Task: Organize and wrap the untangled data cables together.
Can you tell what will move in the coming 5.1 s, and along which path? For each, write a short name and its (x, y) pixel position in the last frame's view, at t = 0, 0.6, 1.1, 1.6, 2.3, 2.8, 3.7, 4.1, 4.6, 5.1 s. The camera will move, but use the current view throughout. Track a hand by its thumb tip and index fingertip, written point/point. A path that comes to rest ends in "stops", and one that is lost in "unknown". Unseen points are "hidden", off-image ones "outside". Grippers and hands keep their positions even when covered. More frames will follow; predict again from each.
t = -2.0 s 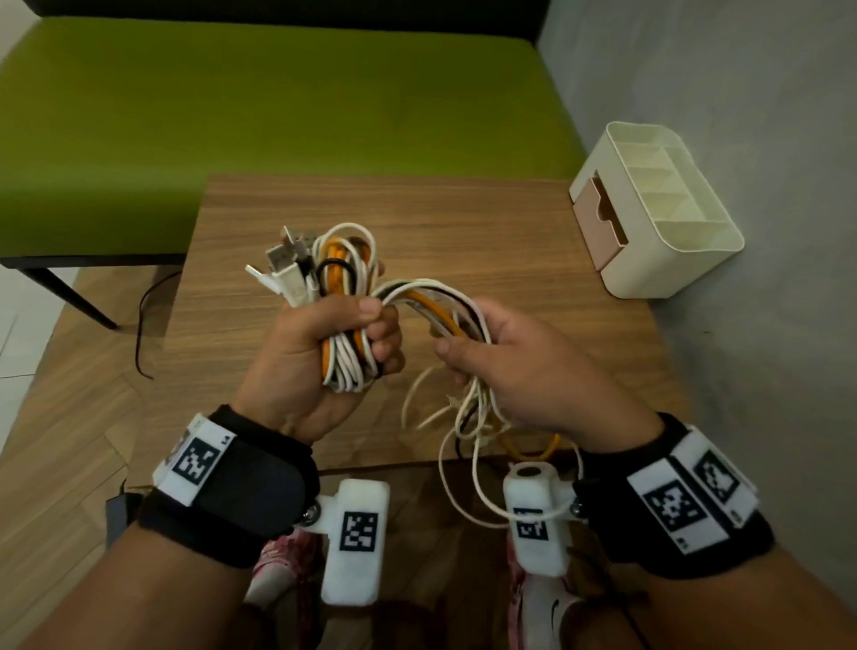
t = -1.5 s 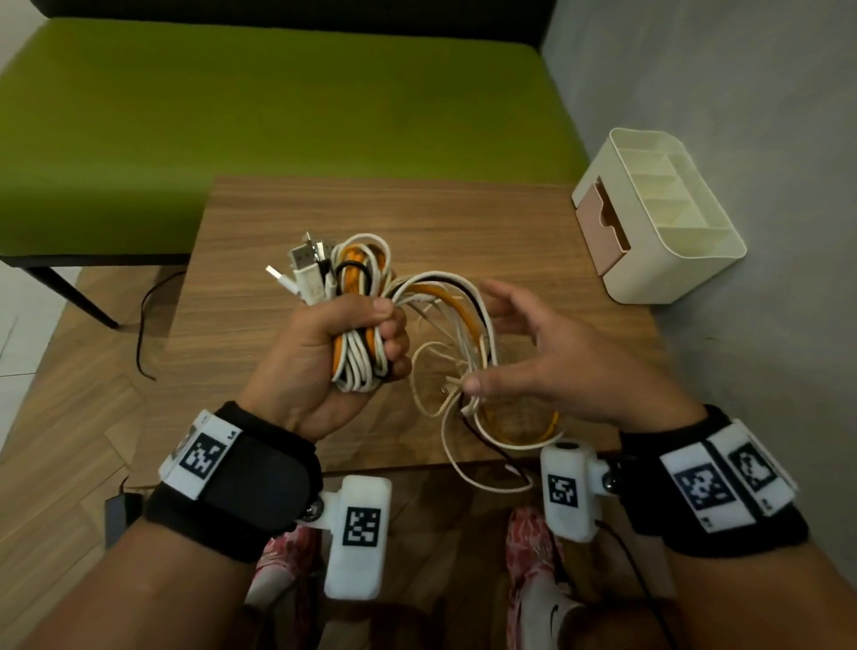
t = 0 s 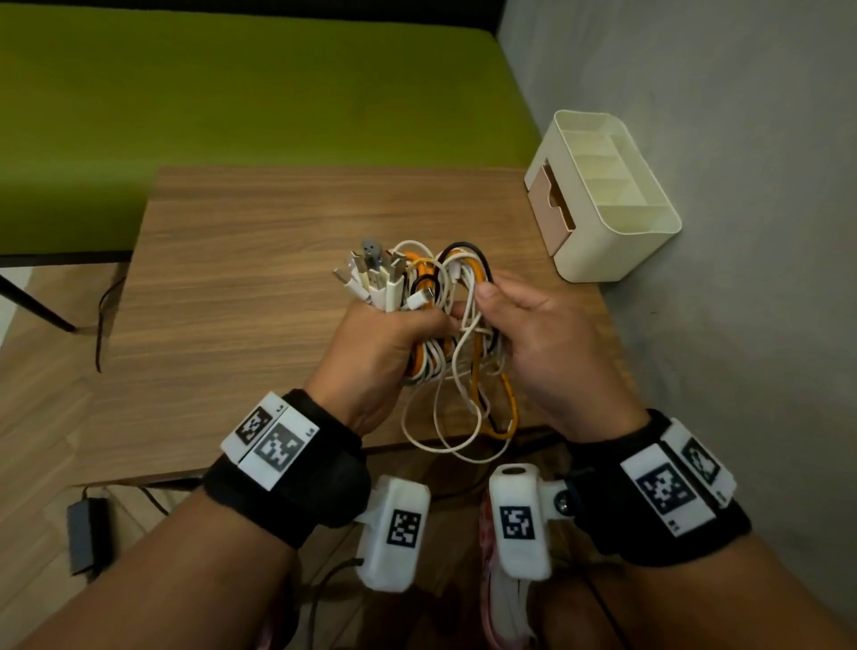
bundle of white, orange and black data cables: (435, 306) (426, 306) (371, 270) (326, 260) (384, 292) (369, 292) (359, 287) (342, 282) (321, 269) (365, 296)
left hand: (453, 325)/(460, 297) (461, 333)/(467, 307) (405, 276)/(393, 266) (358, 265)/(355, 261) (431, 306)/(427, 299) (395, 290)/(387, 291) (386, 283)/(381, 286) (371, 281)/(362, 279) (350, 266)/(349, 269) (393, 303)/(390, 303)
right hand: (480, 281)/(451, 294) (458, 288)/(425, 307) (397, 352)/(420, 326) (522, 322)/(526, 303) (402, 352)/(405, 327) (463, 340)/(465, 338) (420, 346)/(415, 335) (398, 356)/(415, 362) (421, 319)/(433, 255) (424, 336)/(414, 331)

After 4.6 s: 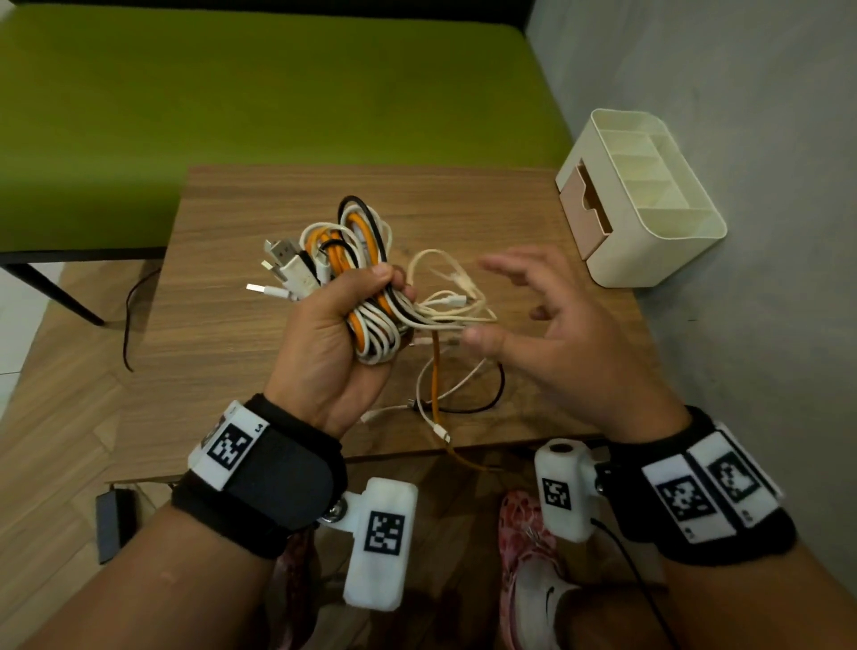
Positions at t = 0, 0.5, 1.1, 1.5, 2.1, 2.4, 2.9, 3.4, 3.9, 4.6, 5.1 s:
bundle of white, orange and black data cables: (362, 275) (407, 303) (410, 304) (385, 283) (358, 273) (375, 278) (391, 277) (364, 270) (359, 267) (310, 251) (382, 275)
left hand: (391, 272)/(390, 275) (443, 314)/(436, 312) (452, 322)/(445, 301) (418, 293)/(415, 291) (392, 277)/(389, 271) (412, 283)/(410, 282) (434, 279)/(430, 276) (403, 268)/(385, 267) (399, 262)/(385, 256) (344, 233)/(334, 243) (422, 263)/(416, 276)
right hand: (464, 328)/(474, 261) (464, 345)/(453, 339) (517, 309)/(530, 283) (465, 323)/(480, 251) (465, 349)/(475, 332) (465, 364)/(475, 301) (440, 357)/(432, 312) (476, 337)/(516, 222) (438, 342)/(474, 307) (454, 419)/(460, 356) (472, 288)/(462, 327)

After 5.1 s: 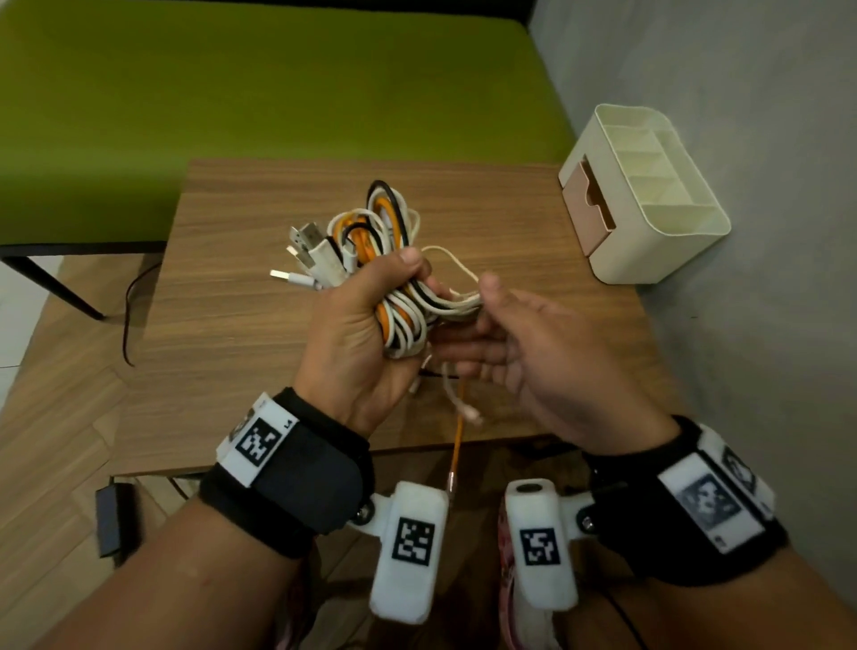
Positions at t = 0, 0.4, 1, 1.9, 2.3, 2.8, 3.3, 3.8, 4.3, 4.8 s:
bundle of white, orange and black data cables: (386, 268) (434, 291) (456, 307) (468, 328) (453, 311) (441, 319) (437, 325) (448, 337) (400, 290) (439, 326)
left hand: (427, 256)/(421, 269) (465, 293)/(451, 297) (483, 314)/(486, 283) (518, 364)/(520, 308) (490, 345)/(490, 293) (473, 346)/(477, 317) (472, 358)/(481, 323) (482, 378)/(502, 331) (435, 308)/(430, 300) (473, 353)/(500, 299)
right hand: (477, 282)/(466, 322) (519, 280)/(561, 256) (492, 288)/(527, 221) (573, 256)/(507, 203) (515, 250)/(520, 206) (498, 309)/(504, 242) (497, 309)/(529, 331) (485, 341)/(497, 235) (476, 292)/(475, 306) (513, 255)/(484, 270)

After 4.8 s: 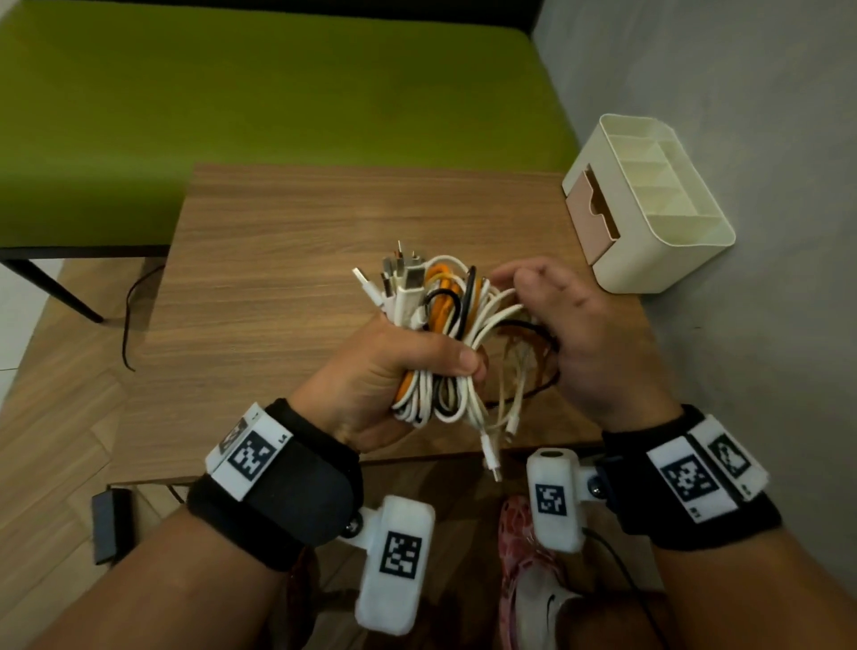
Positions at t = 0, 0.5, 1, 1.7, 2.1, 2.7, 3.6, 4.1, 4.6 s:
bundle of white, orange and black data cables: (445, 338) (402, 311) (457, 337) (417, 305) (428, 312) (442, 325) (427, 310) (424, 304) (454, 336)
left hand: (479, 366)/(507, 312) (440, 341)/(440, 312) (492, 359)/(493, 321) (449, 320)/(457, 306) (455, 337)/(455, 306) (469, 352)/(467, 317) (465, 343)/(458, 319) (459, 323)/(450, 298) (491, 360)/(491, 314)
right hand: (520, 268)/(490, 281) (490, 300)/(470, 312) (515, 284)/(472, 281) (473, 321)/(483, 277) (528, 276)/(487, 284) (486, 311)/(468, 305) (444, 320)/(439, 268) (479, 322)/(473, 298) (491, 319)/(503, 316)

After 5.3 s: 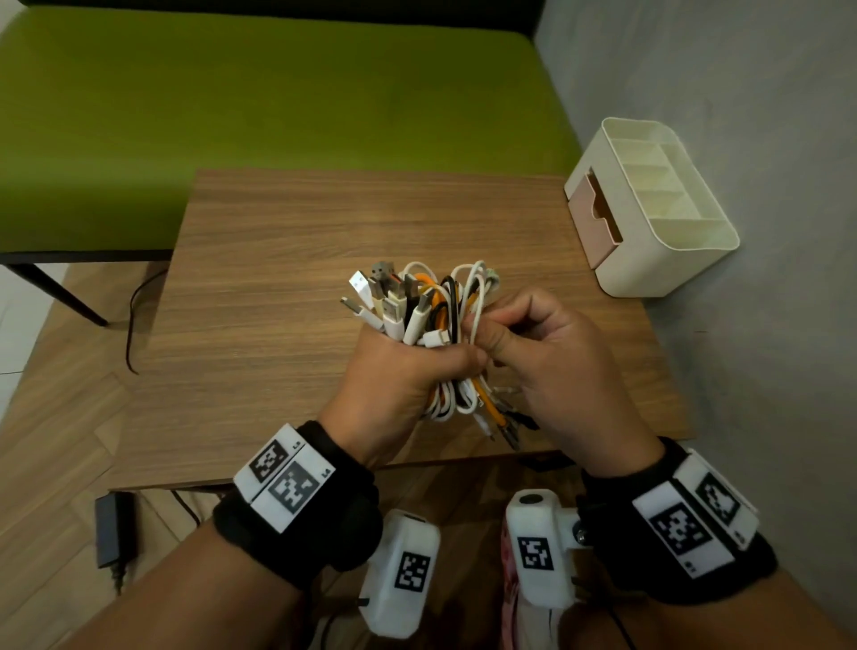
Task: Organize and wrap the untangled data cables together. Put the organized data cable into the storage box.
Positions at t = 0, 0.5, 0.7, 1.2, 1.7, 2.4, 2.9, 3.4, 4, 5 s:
bundle of white, orange and black data cables: (442, 335) (405, 303) (405, 308) (412, 308) (453, 324) (448, 321) (410, 315) (391, 309) (400, 307) (518, 367)
cream storage box with compartments: (649, 208) (649, 208) (649, 208) (649, 208) (664, 210) (506, 258) (481, 274) (474, 281) (476, 270) (476, 270)
pink drawer of the storage box: (595, 218) (595, 218) (595, 218) (595, 218) (595, 218) (508, 321) (492, 340) (482, 353) (481, 352) (456, 341)
left hand: (481, 356)/(483, 311) (447, 323)/(438, 304) (449, 329)/(436, 307) (448, 325)/(444, 302) (485, 346)/(483, 325) (479, 341)/(483, 309) (454, 338)/(450, 295) (432, 329)/(427, 294) (435, 328)/(433, 294) (515, 393)/(503, 327)
right hand: (470, 323)/(477, 330) (440, 384)/(442, 362) (433, 388)/(444, 381) (515, 346)/(520, 313) (636, 294)/(669, 235) (578, 290)/(595, 303) (537, 300)/(544, 297) (529, 313)/(539, 296) (507, 354)/(499, 344) (517, 420)/(517, 402)

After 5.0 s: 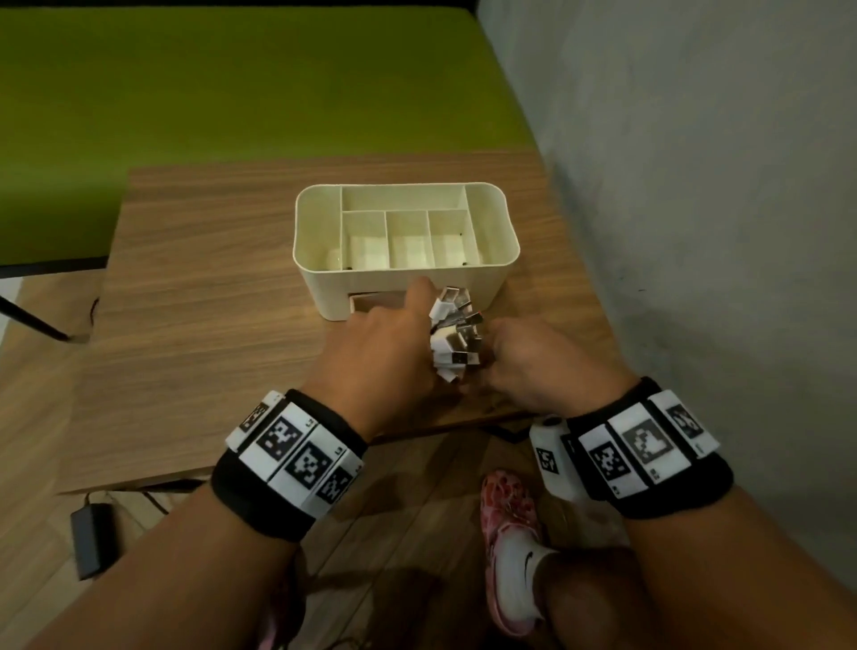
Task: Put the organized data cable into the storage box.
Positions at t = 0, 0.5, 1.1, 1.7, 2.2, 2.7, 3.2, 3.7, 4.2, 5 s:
bundle of white, orange and black data cables: (451, 335) (444, 338) (428, 348) (407, 350) (407, 350) (408, 346) (409, 346) (409, 344) (424, 336) (431, 343)
pink drawer of the storage box: (388, 315) (397, 341) (374, 342) (374, 342) (374, 342) (374, 342) (374, 342) (374, 342) (374, 342) (409, 342)
left hand: (452, 360)/(433, 297) (430, 358)/(415, 317) (436, 354)/(414, 306) (398, 397)/(400, 322) (384, 399)/(393, 340) (379, 393)/(395, 347) (388, 394)/(397, 340) (385, 388)/(404, 336) (399, 369)/(424, 306) (399, 372)/(409, 321)
right hand: (456, 387)/(458, 370) (455, 397)/(455, 394) (421, 347)/(413, 300) (416, 347)/(404, 301) (418, 361)/(411, 318) (420, 351)/(411, 329) (409, 379)/(412, 324) (420, 350)/(408, 323) (472, 269)/(459, 256) (448, 320)/(433, 267)

